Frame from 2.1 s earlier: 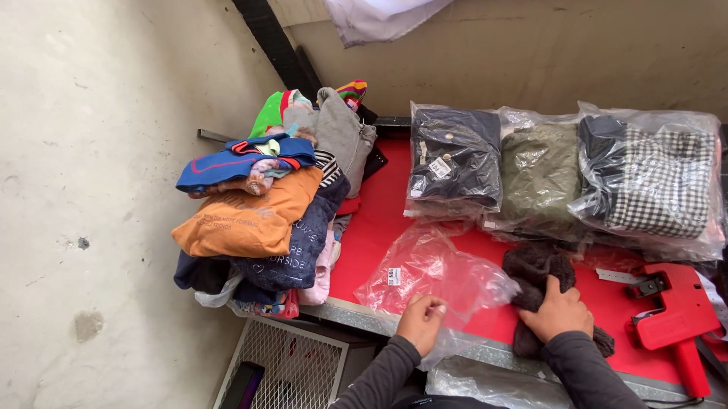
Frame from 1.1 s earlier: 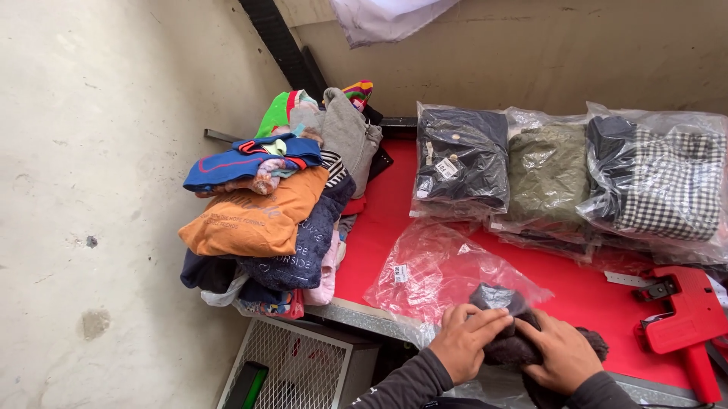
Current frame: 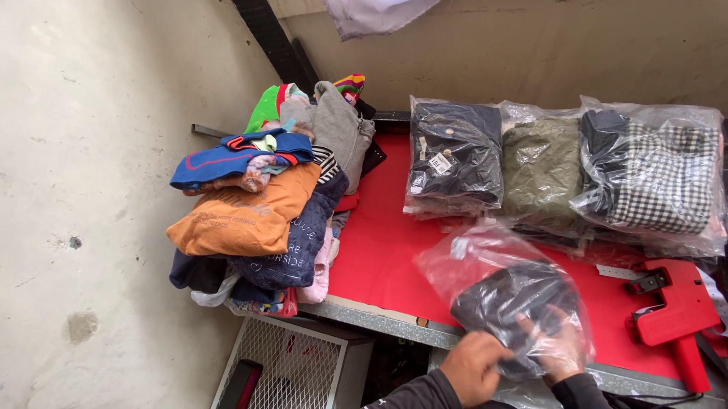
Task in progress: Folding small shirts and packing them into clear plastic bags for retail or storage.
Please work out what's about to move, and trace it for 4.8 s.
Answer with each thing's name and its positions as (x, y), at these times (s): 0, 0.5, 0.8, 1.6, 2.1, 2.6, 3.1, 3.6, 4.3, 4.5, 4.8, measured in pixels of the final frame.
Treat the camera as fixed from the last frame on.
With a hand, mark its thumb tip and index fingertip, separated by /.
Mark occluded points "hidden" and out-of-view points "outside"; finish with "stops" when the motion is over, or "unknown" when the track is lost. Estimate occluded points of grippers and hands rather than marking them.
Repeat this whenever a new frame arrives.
dark brown folded garment: (514, 311) (489, 291) (480, 293) (481, 283) (488, 279) (481, 275) (490, 272) (492, 272) (486, 278) (489, 278) (496, 283)
clear plastic bag with label: (503, 298) (499, 298) (488, 301) (485, 303) (490, 302) (486, 300) (492, 300) (494, 303) (487, 306) (490, 307) (497, 307)
left hand: (489, 370)/(511, 357) (476, 353)/(463, 334) (447, 340)/(457, 306) (423, 322)/(431, 299) (429, 318)/(450, 299) (430, 306)/(437, 312) (434, 322)/(449, 308) (442, 350)/(462, 319) (469, 346)/(443, 362) (466, 327)/(461, 307) (481, 305)/(475, 286)
right hand: (518, 315)/(541, 305) (504, 338)/(511, 294) (516, 336)/(494, 316) (520, 346)/(512, 325) (515, 341)/(518, 309) (504, 341)/(497, 312) (482, 338)/(500, 302) (492, 389)/(486, 377) (507, 317)/(523, 275) (529, 288)/(554, 279) (522, 290)/(518, 287)

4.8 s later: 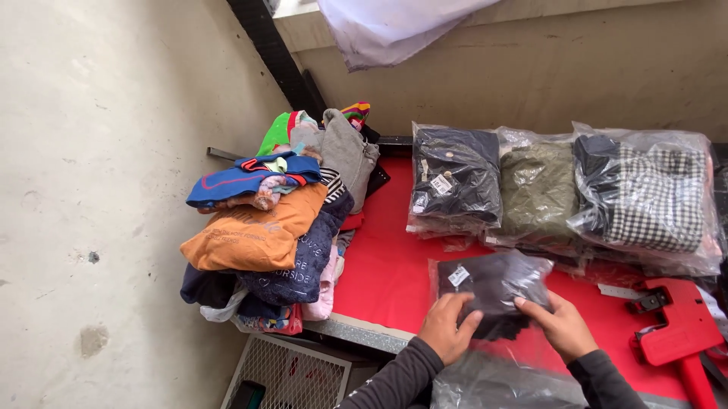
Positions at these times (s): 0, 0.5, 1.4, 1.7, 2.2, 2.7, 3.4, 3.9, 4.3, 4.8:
dark brown folded garment: (493, 294) (495, 270) (490, 281) (490, 282) (491, 289) (489, 326) (491, 319) (488, 318) stops
clear plastic bag with label: (495, 318) (492, 301) (491, 314) (492, 314) (491, 317) (487, 327) (488, 320) stops
left hand: (478, 315)/(472, 297) (433, 272)/(443, 273) (454, 308)/(438, 300) (429, 304)/(417, 290) (431, 347)/(439, 341) (431, 306)/(436, 309) (485, 336)/(477, 303) (484, 333)/(462, 290) (481, 329)/(462, 289) (480, 325)/(463, 290)
right hand: (519, 301)/(515, 298) (565, 297)/(554, 296) (537, 317)/(550, 310) (567, 324)/(571, 315) (559, 366)/(547, 354) (559, 332)/(548, 329) (547, 292)/(547, 301) (498, 324)/(500, 289) (498, 319)/(500, 288) (499, 317)/(499, 290)

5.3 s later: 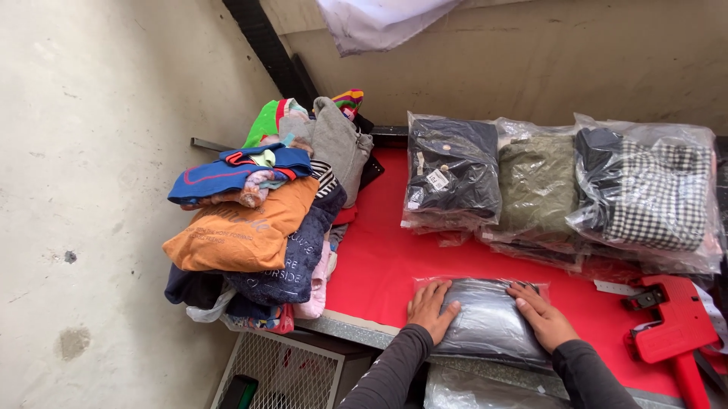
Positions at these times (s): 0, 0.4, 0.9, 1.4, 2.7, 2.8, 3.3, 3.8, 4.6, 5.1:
dark brown folded garment: (487, 319) (490, 323) (509, 301) (509, 312) (498, 304) stops
clear plastic bag with label: (485, 319) (488, 323) (508, 303) (509, 312) (497, 307) stops
red price label gun: (676, 325) (676, 325) (676, 325) (676, 325) (538, 367) (540, 370) (558, 362) (661, 323) stops
small white price sticker: hidden hidden hidden hidden hidden hidden (472, 322) (462, 367) (464, 371) (448, 353)
left hand: (456, 303)/(449, 283) (438, 299)/(448, 267) (442, 263)/(454, 243) (510, 374)/(502, 327) (485, 322)/(496, 314) (489, 330)/(496, 321) (476, 327)/(473, 328) (460, 367)/(463, 362) (461, 375)/(454, 364) (458, 368)/(441, 351)
right hand: (520, 302)/(508, 289) (532, 314)/(556, 303) (531, 364)/(515, 330) (501, 387)/(508, 362) (565, 383)/(551, 367) (560, 387)/(552, 358) (574, 391)/(586, 377) (615, 362)/(643, 343) (528, 362)/(540, 354) (500, 378)/(504, 379)

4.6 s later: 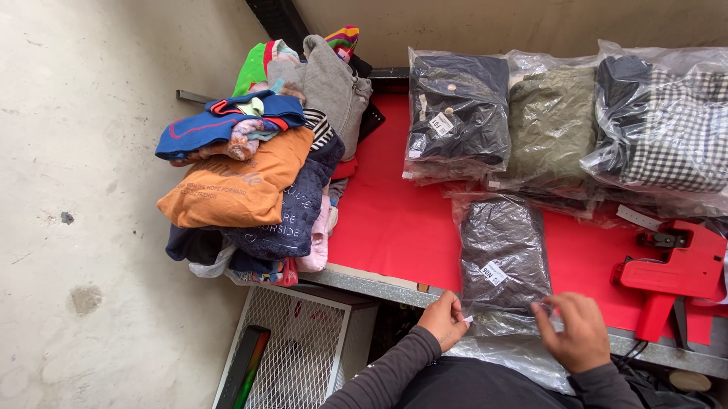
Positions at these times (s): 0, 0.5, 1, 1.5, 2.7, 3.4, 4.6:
dark brown folded garment: (504, 254) (504, 254) (504, 254) (504, 254) (502, 262) (504, 266) (554, 112)
clear plastic bag with label: (504, 259) (503, 258) (502, 260) (503, 260) (501, 265) (502, 267) (552, 116)
small white price sticker: (468, 319) (451, 303) (470, 320) (463, 318) (462, 322) (464, 323) hidden
left hand: (464, 323)/(457, 313) (461, 317)/(445, 301) (467, 320)/(461, 313) (462, 318)/(449, 307) (474, 291)/(449, 269) (491, 276)/(469, 257) (433, 179)/(426, 157)
right hand: (532, 310)/(545, 302) (503, 325)/(507, 326) (511, 311)/(515, 310) (512, 310)/(515, 309) (535, 278)/(558, 268) (526, 285)/(547, 271) (495, 175)/(523, 127)

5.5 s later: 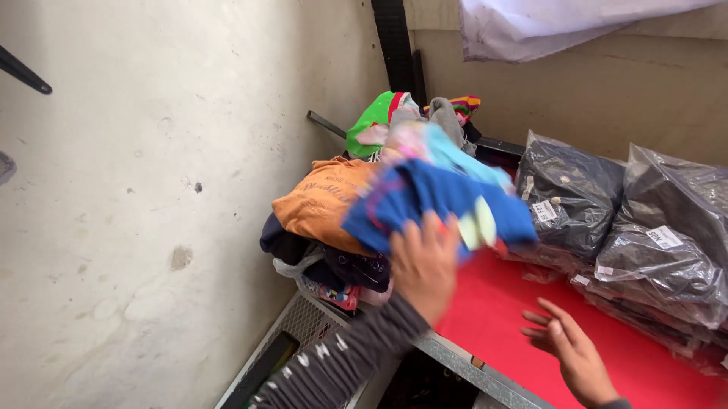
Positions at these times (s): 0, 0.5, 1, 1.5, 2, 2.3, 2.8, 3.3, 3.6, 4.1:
blue shirt with red collar: (438, 207) (492, 325) (542, 363) (570, 372) outside (555, 362) (537, 372) (528, 370) stops
Toy Story print shirt: (432, 151) (469, 276) (493, 302) (438, 278) (432, 274) stops
left hand: (442, 236)/(451, 216) (500, 336)/(486, 297) (454, 302)/(429, 295) (434, 288)/(450, 276) outside/(573, 367) (511, 335)/(504, 337) (521, 346)/(519, 320) (535, 358)/(539, 326) stops
right hand: (554, 325)/(539, 302) (545, 332)/(537, 327) (651, 388)/(648, 380) (573, 400)/(597, 364) (614, 380)/(603, 382) (681, 355)/(674, 354) (567, 365)/(585, 356) (540, 341)/(539, 336) (540, 343)/(541, 339) (555, 355)/(553, 350)

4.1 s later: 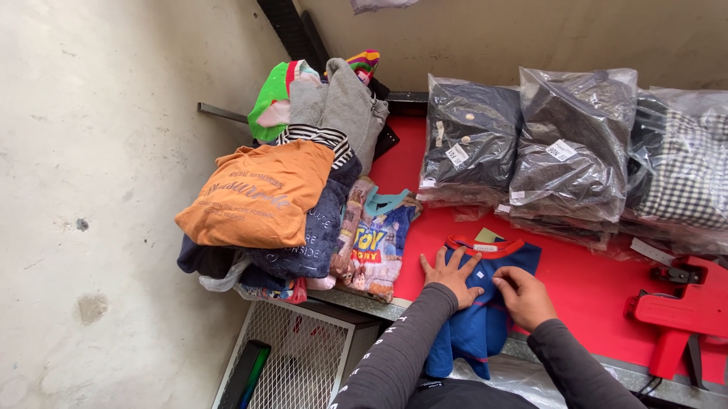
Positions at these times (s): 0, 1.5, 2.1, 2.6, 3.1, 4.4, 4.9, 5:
blue shirt with red collar: (478, 304) (476, 305) (474, 307) (486, 301) (484, 302) (487, 280) (486, 282) (498, 293)
small white garment sticker: (479, 274) hidden hidden hidden (605, 376) hidden hidden hidden
left hand: (481, 290)/(479, 256) (480, 288)/(477, 254) (481, 290)/(478, 255) (486, 288)/(479, 254) (487, 289)/(477, 251) (410, 274)/(428, 249) (479, 342)/(473, 285) (473, 359)/(478, 312)
right hand: (496, 281)/(494, 276) (482, 275)/(480, 274) (483, 280)/(485, 281) (572, 355)/(578, 361) (608, 377)/(611, 380) (509, 392)/(501, 378) (530, 333)/(530, 335) (519, 392)/(521, 384)

